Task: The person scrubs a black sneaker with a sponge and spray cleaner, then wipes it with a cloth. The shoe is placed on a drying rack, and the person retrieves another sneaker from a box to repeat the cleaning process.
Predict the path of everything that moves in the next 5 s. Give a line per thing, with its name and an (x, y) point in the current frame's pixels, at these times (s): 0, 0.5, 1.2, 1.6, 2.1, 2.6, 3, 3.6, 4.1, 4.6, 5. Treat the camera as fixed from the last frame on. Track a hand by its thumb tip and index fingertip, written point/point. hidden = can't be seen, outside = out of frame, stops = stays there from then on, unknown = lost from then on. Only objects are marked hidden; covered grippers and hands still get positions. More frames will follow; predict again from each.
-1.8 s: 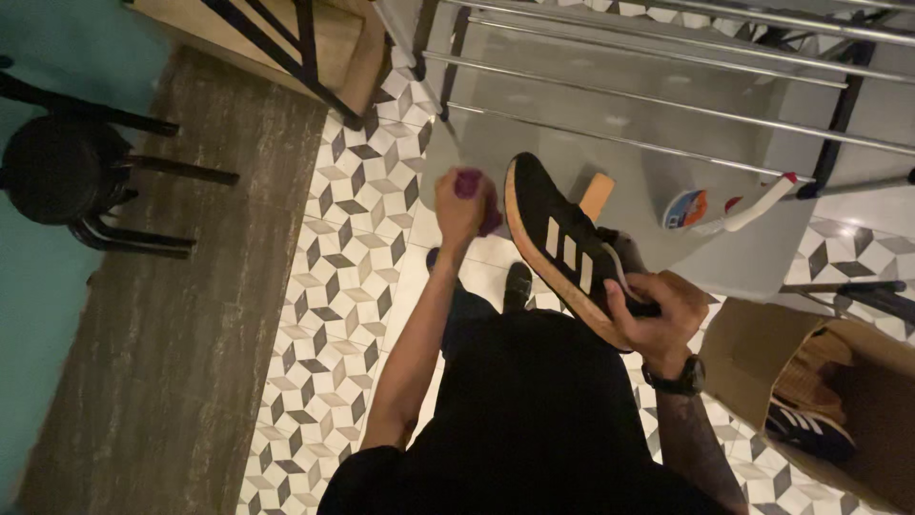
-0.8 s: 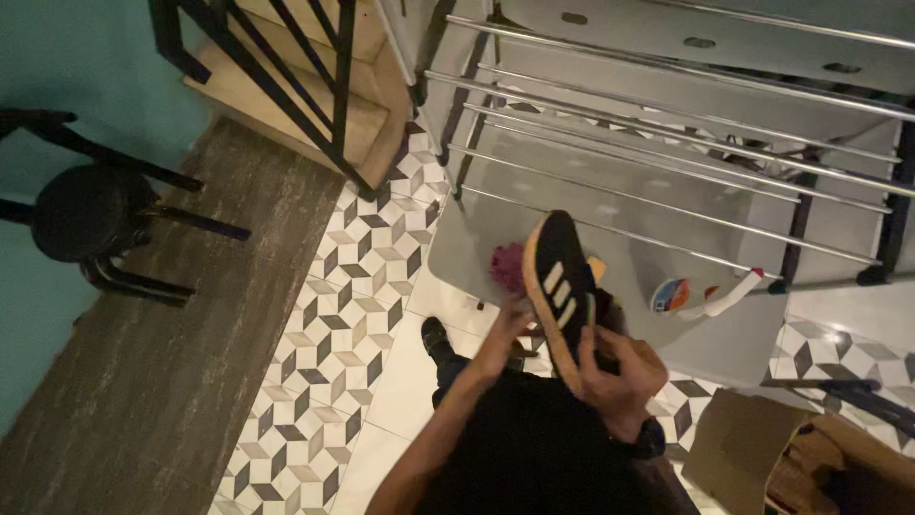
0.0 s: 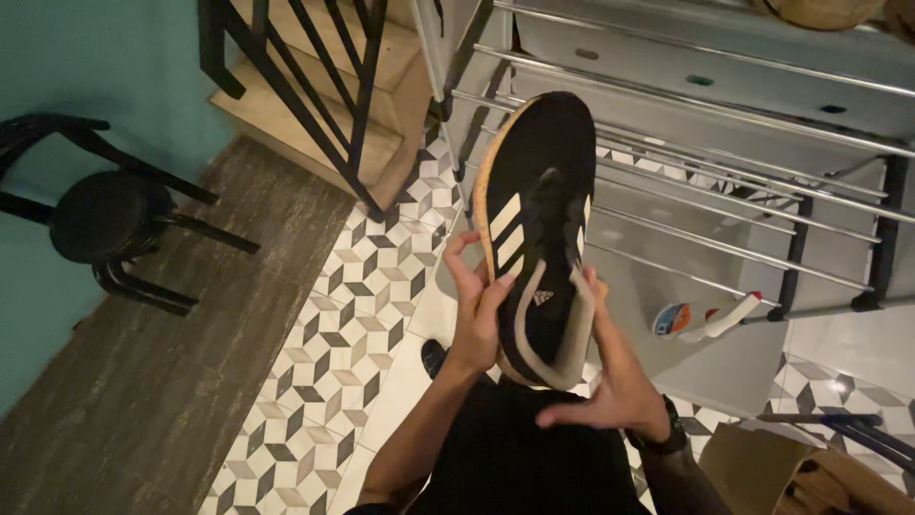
black sneaker with white stripes: (540, 236) (563, 126) (566, 25) (546, 12) (540, 31) (532, 110) (491, 157) stops
left hand: (505, 277)/(478, 231) (508, 170)/(494, 122) (556, 72)/outside (531, 38)/outside (521, 47)/outside (523, 122)/(501, 69) (518, 201)/(475, 147) (512, 396)/(528, 352) outside outside outside
right hand: (540, 411)/(593, 272) (520, 257)/(608, 159) (528, 96)/outside (503, 75)/outside (506, 80)/outside (540, 166)/(576, 123) (559, 234)/(605, 190) (551, 507)/outside outside outside outside

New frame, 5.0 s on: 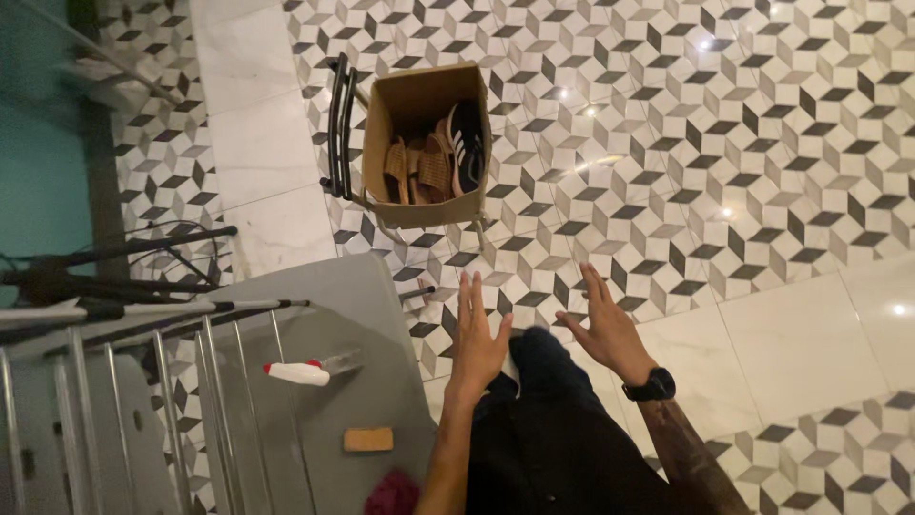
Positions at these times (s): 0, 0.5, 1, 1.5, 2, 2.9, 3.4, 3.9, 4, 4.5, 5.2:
black sneaker with white stripes: (465, 147) (465, 147) (465, 147) (515, 105) (533, 106) (542, 165) (486, 205) (411, 342) (408, 353) (373, 330) (344, 348)
spray bottle with white and red trigger: (315, 370) (315, 370) (315, 370) (315, 370) (315, 370) (315, 370) (315, 370) (315, 370) (315, 370) (284, 257) (308, 264)
left hand: (511, 315)/(475, 270) (490, 259)/(455, 230) (489, 152)/(469, 138) (511, 122)/(501, 120) (525, 134)/(516, 131) (558, 177)/(517, 184) (523, 243)/(464, 222) (429, 349)/(399, 340) (417, 355)/(395, 351) (386, 325)/(350, 348) (326, 340)/(310, 361)
right hand: (559, 316)/(589, 264) (539, 255)/(558, 204) (528, 139)/(534, 110) (499, 95)/(501, 106) (524, 106)/(533, 98) (574, 194)/(575, 177) (533, 203)/(534, 186) (354, 257)/(302, 208) (338, 266)/(282, 222) (314, 253)/(280, 241) (344, 261)/(313, 265)

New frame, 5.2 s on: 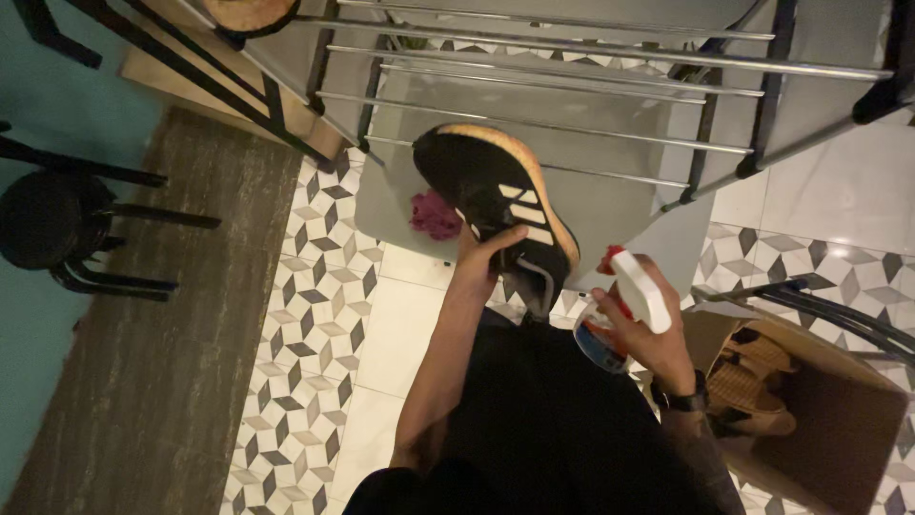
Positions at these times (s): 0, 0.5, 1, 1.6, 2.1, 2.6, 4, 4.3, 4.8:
black sneaker with white stripes: (500, 209) (437, 189) (410, 184) (459, 223) (466, 215) (472, 218) (437, 205) (429, 209) (402, 244)
spray bottle with white and red trigger: (620, 308) (520, 309) (462, 297) (418, 255) (425, 247) (437, 260) (444, 280) (428, 280) (487, 250)
left hand: (523, 232)/(508, 199) (458, 205)/(449, 176) (428, 206)/(421, 171) (432, 210)/(448, 190) (452, 215)/(449, 197) (468, 216)/(452, 217) (368, 201)/(407, 194) (358, 208)/(395, 195) (353, 227)/(373, 218)
right hand: (595, 293)/(606, 261) (513, 295)/(521, 268) (472, 282)/(483, 266) (465, 242)/(477, 216) (469, 231)/(481, 217) (474, 250)/(499, 223) (488, 268)/(503, 257) (475, 271)/(493, 253) (561, 249)/(589, 230)

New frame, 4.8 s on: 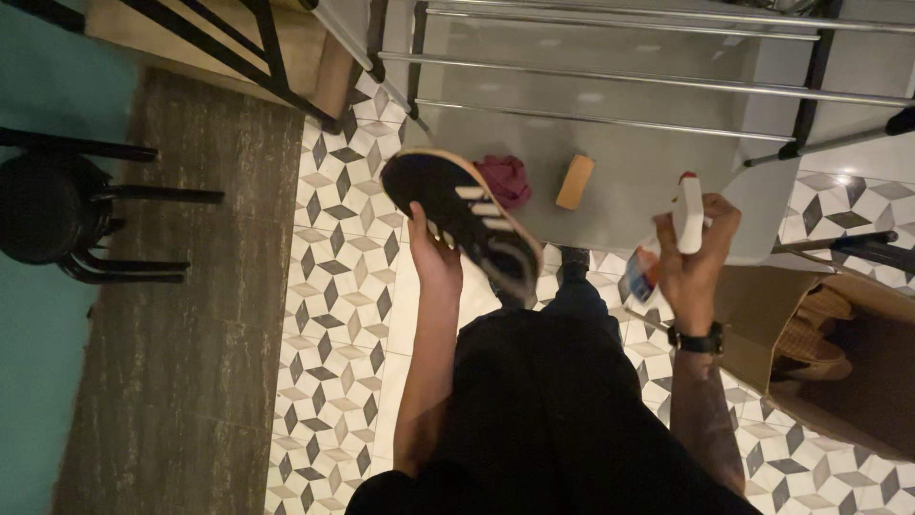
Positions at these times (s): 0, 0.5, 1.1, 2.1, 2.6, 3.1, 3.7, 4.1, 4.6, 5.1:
black sneaker with white stripes: (463, 222) (464, 249) (481, 242) (484, 238) (502, 231) (507, 234) (507, 223) (511, 216) (523, 212) (526, 219)
tan sponge brush: (575, 182) (575, 182) (575, 182) (557, 175) (503, 183) (507, 210) (510, 242) (518, 260) (526, 272) (544, 226)
spray bottle with white and red trigger: (669, 243) (677, 151) (662, 170) stops
left hand: (413, 208)/(424, 194) (408, 229)/(435, 212) (427, 217)/(456, 200) (450, 226)/(460, 205) (481, 205)/(457, 157) (488, 206)/(461, 158) (480, 196)/(452, 150) (484, 189)/(457, 141) (495, 185)/(474, 135) (505, 186)/(481, 136)
right hand: (662, 221)/(697, 200) (706, 163)/(726, 143) (697, 172)/(774, 138) (556, 182)/(572, 160) (541, 198)/(546, 142) (549, 223)/(557, 165) (547, 249)/(558, 200) (547, 265)/(555, 211) (558, 280)/(561, 229) (568, 238)/(578, 187)

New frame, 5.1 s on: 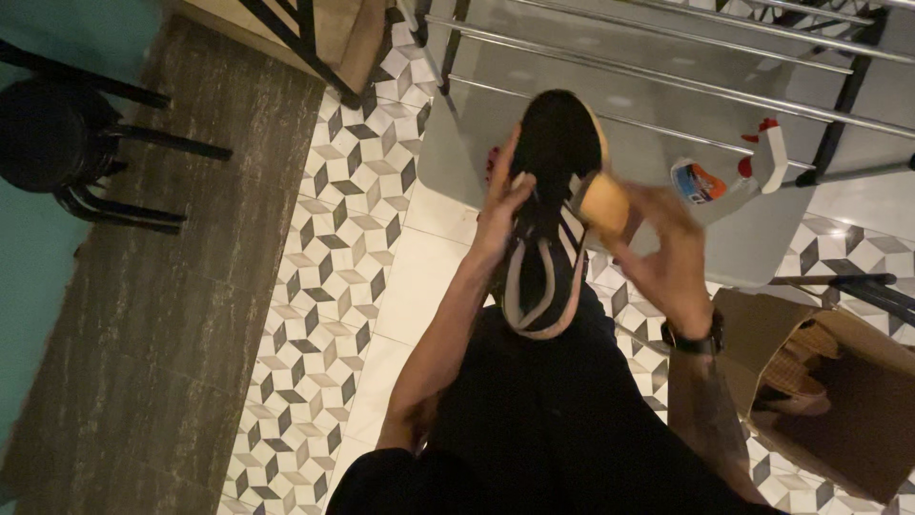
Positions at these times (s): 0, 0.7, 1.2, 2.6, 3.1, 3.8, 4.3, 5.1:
black sneaker with white stripes: (550, 212) (545, 200) (538, 193) (568, 223) (571, 219) (575, 217) stops
tan sponge brush: (602, 205) (581, 284) (579, 273) (651, 164) (638, 165) (631, 173) (656, 167) (654, 171)
left hand: (534, 177)/(517, 124) (522, 169)/(501, 117) (513, 161)/(497, 111) (559, 198)/(546, 141) (565, 202)/(548, 157) (589, 205)/(573, 169) (583, 212)/(574, 171) (585, 217)/(578, 177)
right hand: (594, 234)/(611, 185) (585, 314)/(584, 261) (583, 299)/(585, 252) (626, 191)/(671, 154) (614, 189)/(656, 153) (610, 194)/(659, 153) (627, 185)/(683, 158) (624, 187)/(678, 162)

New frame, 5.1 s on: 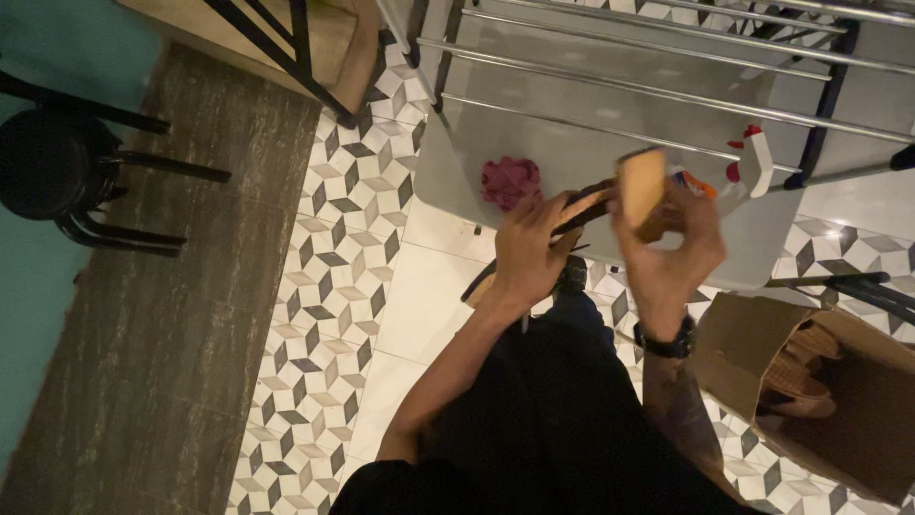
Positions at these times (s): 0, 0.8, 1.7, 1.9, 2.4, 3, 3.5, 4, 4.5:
black sneaker with white stripes: (569, 226) (553, 261) (569, 249) (562, 250) (553, 259) (541, 224) (570, 216) (571, 217) (584, 221)
tan sponge brush: (640, 186) (601, 239) (612, 208) (602, 219) (596, 239) (596, 213) (563, 200) (582, 206) (551, 191)
left hand: (578, 232)/(570, 192) (574, 251)/(557, 195) (583, 233)/(615, 185) (573, 236)/(605, 186) (567, 271)/(597, 212) (592, 251)/(607, 199) (569, 226)/(575, 185) (578, 236)/(587, 198) (556, 216)/(569, 179)
right hand: (614, 202)/(665, 178) (597, 269)/(605, 217) (591, 227)/(637, 195) (629, 234)/(647, 182) (613, 246)/(617, 218) (603, 237)/(620, 225) (614, 238)/(637, 215) (618, 242)/(643, 222) (631, 249)/(658, 231)

